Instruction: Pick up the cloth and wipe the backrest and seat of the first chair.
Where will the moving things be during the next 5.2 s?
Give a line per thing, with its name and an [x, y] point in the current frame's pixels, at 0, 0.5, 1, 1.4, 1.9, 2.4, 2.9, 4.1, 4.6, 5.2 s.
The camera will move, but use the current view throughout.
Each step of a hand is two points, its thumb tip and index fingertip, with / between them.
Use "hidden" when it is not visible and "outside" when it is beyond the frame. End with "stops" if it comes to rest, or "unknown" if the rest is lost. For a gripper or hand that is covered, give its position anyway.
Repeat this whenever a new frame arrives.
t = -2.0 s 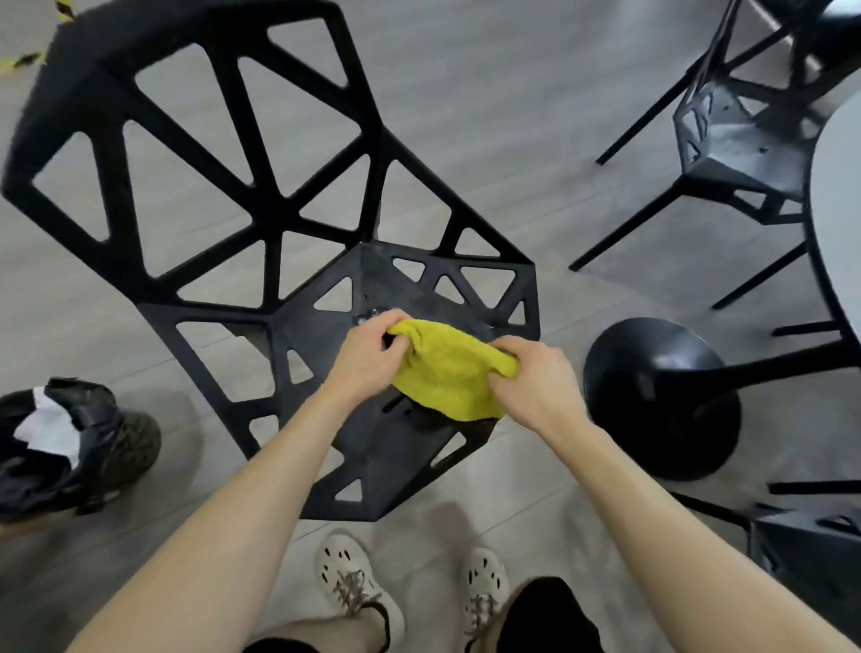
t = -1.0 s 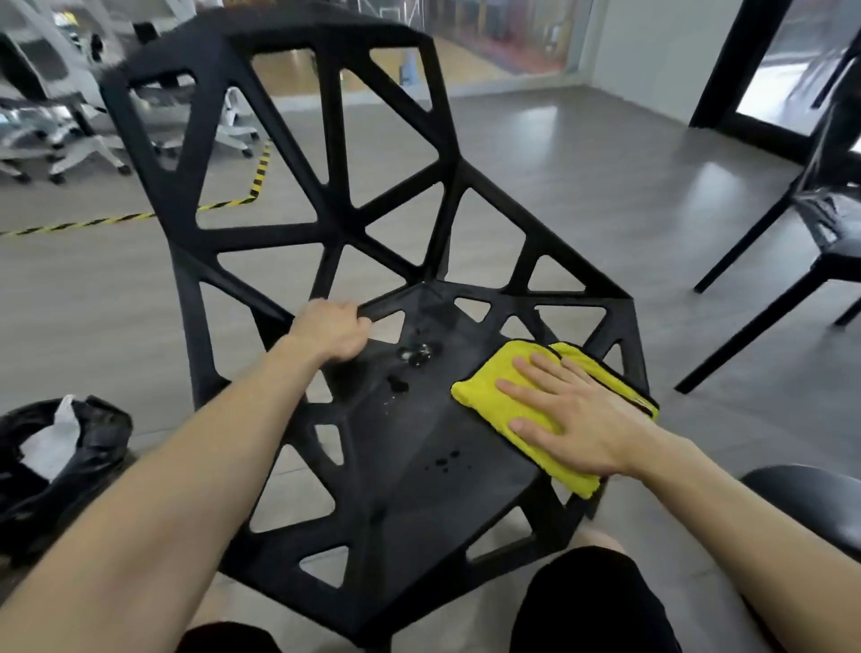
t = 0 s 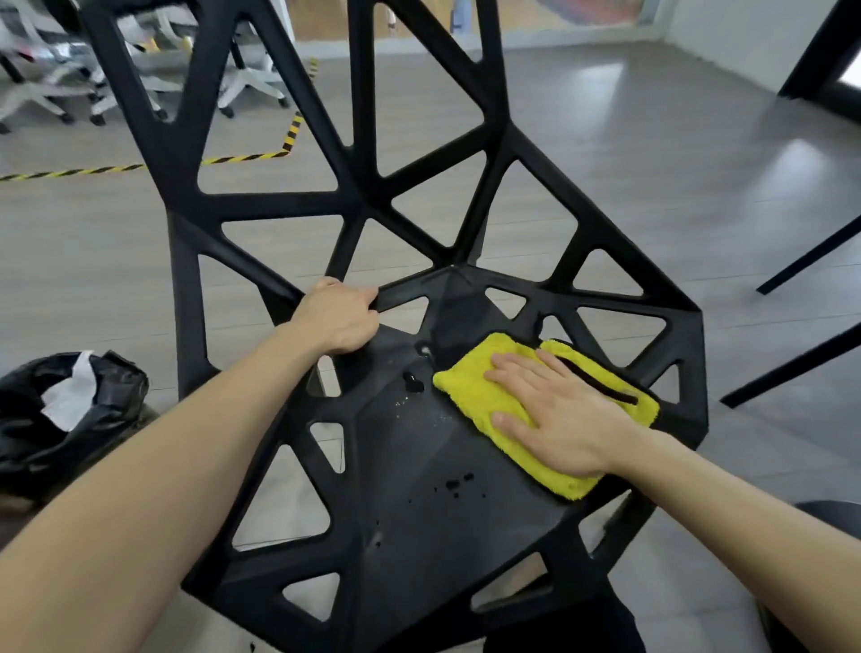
yellow cloth: [542, 409] [465, 309] [494, 330] [473, 306] [433, 359] [384, 320] [403, 293] [388, 380] [465, 330] [398, 342]
left hand: [362, 307]/[364, 305] [358, 318]/[364, 305] [280, 401]/[279, 359] [249, 390]/[256, 344] [224, 382]/[175, 318] [240, 331]/[199, 281] [228, 331]/[198, 279] [222, 318]/[197, 276] [236, 319]/[205, 275] [231, 320]/[197, 276]
right hand: [497, 415]/[491, 370] [438, 329]/[428, 288] [456, 348]/[451, 303] [431, 316]/[432, 277] [392, 372]/[389, 329] [348, 336]/[344, 302] [381, 299]/[375, 270] [355, 402]/[339, 364] [429, 341]/[427, 304] [364, 348]/[372, 310]

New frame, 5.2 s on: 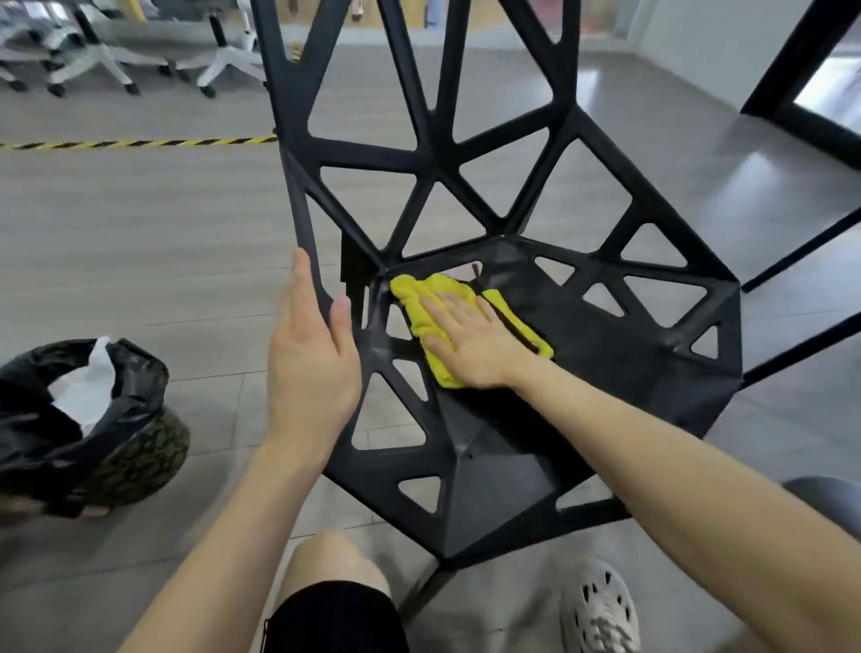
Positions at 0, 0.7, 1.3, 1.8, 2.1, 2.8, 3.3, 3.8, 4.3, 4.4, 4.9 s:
yellow cloth: [461, 329] [440, 314] [486, 270] [488, 356] [436, 306] [454, 335] [451, 316] [423, 327] [427, 345] [424, 349] [507, 426]
left hand: [336, 300]/[296, 253] [328, 299]/[294, 254] [332, 298]/[295, 249] [331, 294]/[297, 248] [327, 295]/[295, 247] [330, 294]/[304, 264] [300, 300]/[299, 267] [295, 303]/[296, 271] [294, 299]/[295, 272] [297, 298]/[298, 269] [303, 295]/[300, 262]
right hand: [432, 334]/[431, 297] [411, 319]/[402, 288] [475, 274]/[480, 244] [464, 365]/[457, 329] [404, 306]/[403, 272] [420, 326]/[423, 297] [425, 314]/[423, 284] [405, 338]/[381, 311] [404, 355]/[377, 334] [404, 345]/[377, 325] [473, 440]/[439, 400]

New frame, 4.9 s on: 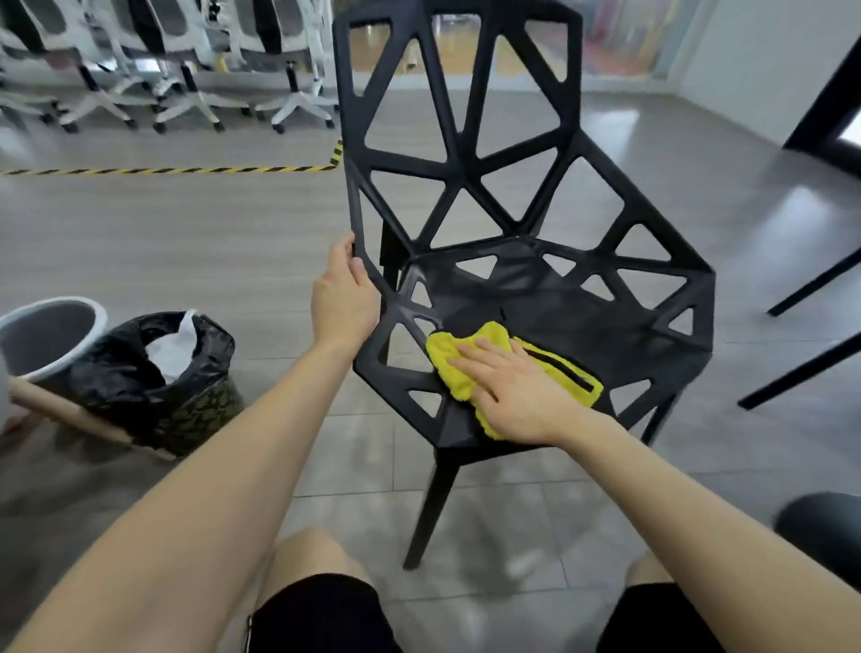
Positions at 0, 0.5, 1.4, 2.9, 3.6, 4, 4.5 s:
yellow cloth: [504, 374] [480, 352] [479, 368] [451, 369] [464, 371] [455, 360] [478, 365]
left hand: [351, 261]/[350, 239] [341, 300]/[354, 312] [344, 327]/[372, 332] [379, 367]/[392, 384] [380, 366]/[393, 371] [377, 364]/[393, 370] [374, 365]/[389, 379]
right hand: [475, 383]/[450, 353] [453, 356]/[452, 327] [446, 365]/[467, 351] [416, 385]/[433, 341] [435, 371]/[445, 342] [412, 369]/[441, 341] [440, 377]/[453, 349]

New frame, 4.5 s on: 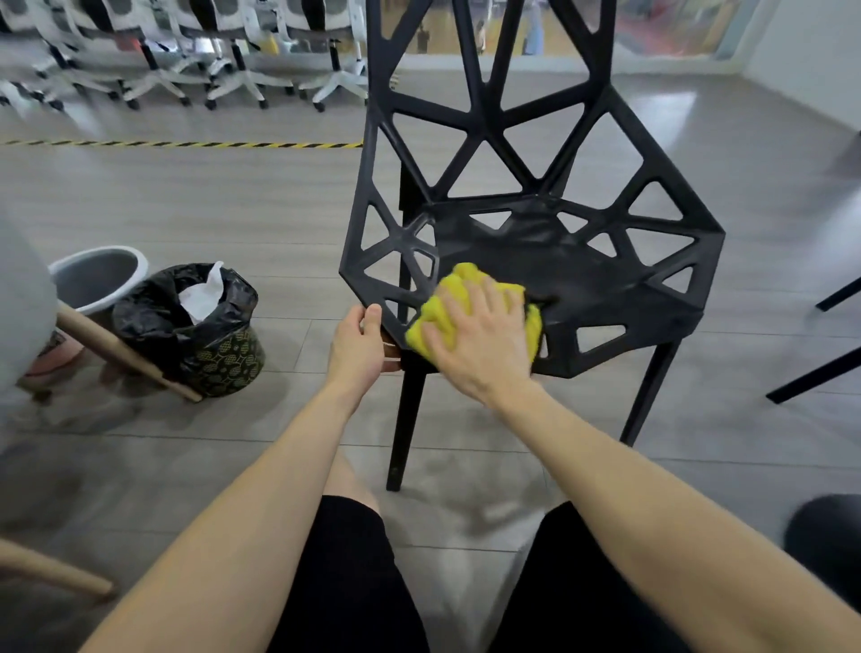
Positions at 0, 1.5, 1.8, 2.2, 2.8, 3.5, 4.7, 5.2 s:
yellow cloth: [474, 315] [670, 288] [608, 307] [667, 279] [585, 294] [513, 239] [456, 262] [466, 272]
left hand: [373, 309]/[387, 324] [547, 277]/[533, 272] [530, 357]/[520, 354] [528, 364]/[520, 348] [510, 274]/[483, 302] [333, 220]/[330, 217] [393, 264]/[392, 247] [389, 264]/[394, 247]
right hand: [434, 322]/[452, 300] [654, 289]/[650, 264] [579, 310]/[581, 285] [656, 282]/[643, 259] [549, 280]/[548, 257] [484, 243]/[479, 219] [438, 254]/[435, 233] [442, 255]/[444, 241]

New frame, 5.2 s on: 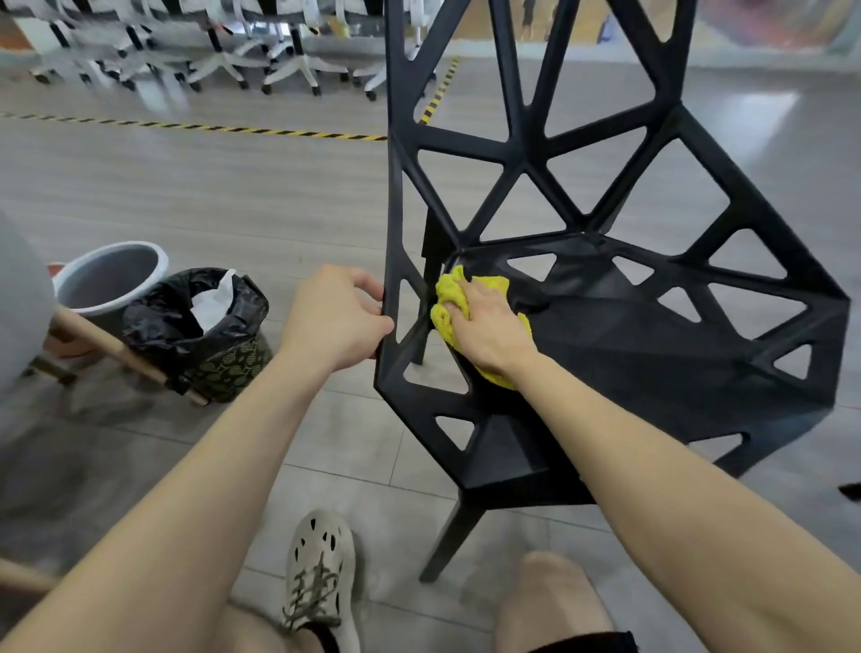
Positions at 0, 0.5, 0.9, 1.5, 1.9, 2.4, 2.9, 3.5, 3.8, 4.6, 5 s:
yellow cloth: [476, 323] [462, 343] [411, 284] [448, 313] [445, 266] [398, 117] [404, 158] [416, 215] [454, 221] [406, 133] [400, 212]
left hand: [376, 323]/[384, 303] [379, 324]/[384, 304] [379, 326]/[386, 302] [382, 317]/[387, 301] [350, 258]/[361, 252] [385, 250]/[395, 206] [391, 270]/[405, 250] [388, 332]/[402, 314] [363, 283]/[373, 262] [362, 274]/[370, 253] [362, 276]/[368, 256]
right hand: [449, 303]/[456, 282] [430, 341]/[434, 298] [418, 306]/[391, 252] [447, 293]/[438, 272] [441, 256]/[451, 250] [413, 152]/[405, 103] [426, 178]/[407, 131] [435, 251]/[412, 196] [472, 218]/[458, 188] [407, 169]/[400, 119] [420, 254]/[392, 202]

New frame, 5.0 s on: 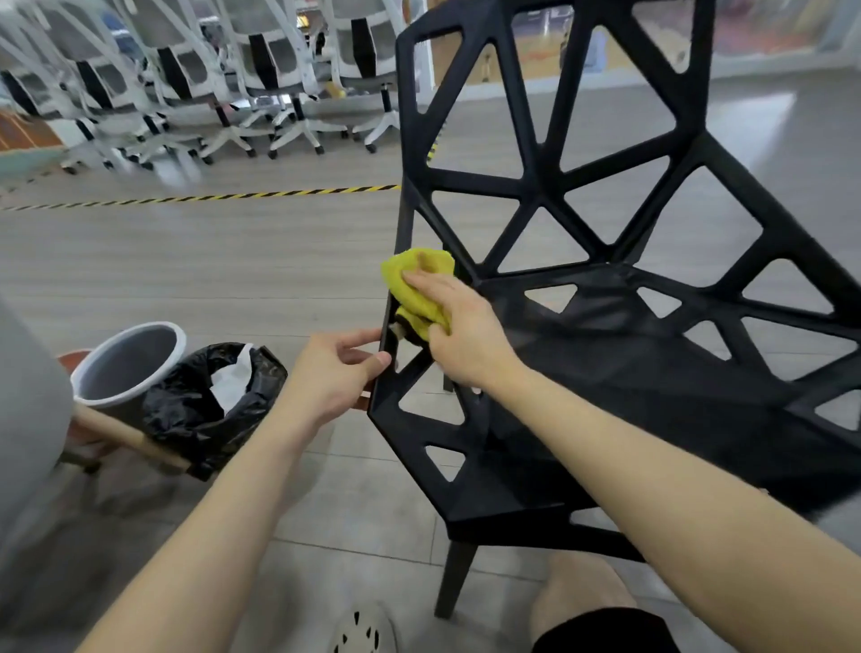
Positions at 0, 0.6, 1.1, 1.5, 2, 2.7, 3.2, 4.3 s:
yellow cloth: [420, 285] [479, 303] [552, 375] [583, 336] [613, 274] [618, 268] [654, 280] [735, 199]
left hand: [384, 355]/[389, 332] [381, 354]/[385, 326] [454, 350]/[458, 335] [529, 288]/[532, 298] [536, 279]/[537, 283] [573, 244]/[566, 242] [593, 270]/[607, 261] [593, 267]/[606, 265]
right hand: [445, 328]/[409, 276] [489, 323]/[478, 310] [557, 419]/[538, 376] [562, 364]/[568, 325] [583, 300]/[604, 264] [595, 299]/[603, 269] [625, 316]/[639, 281] [723, 250]/[705, 211]

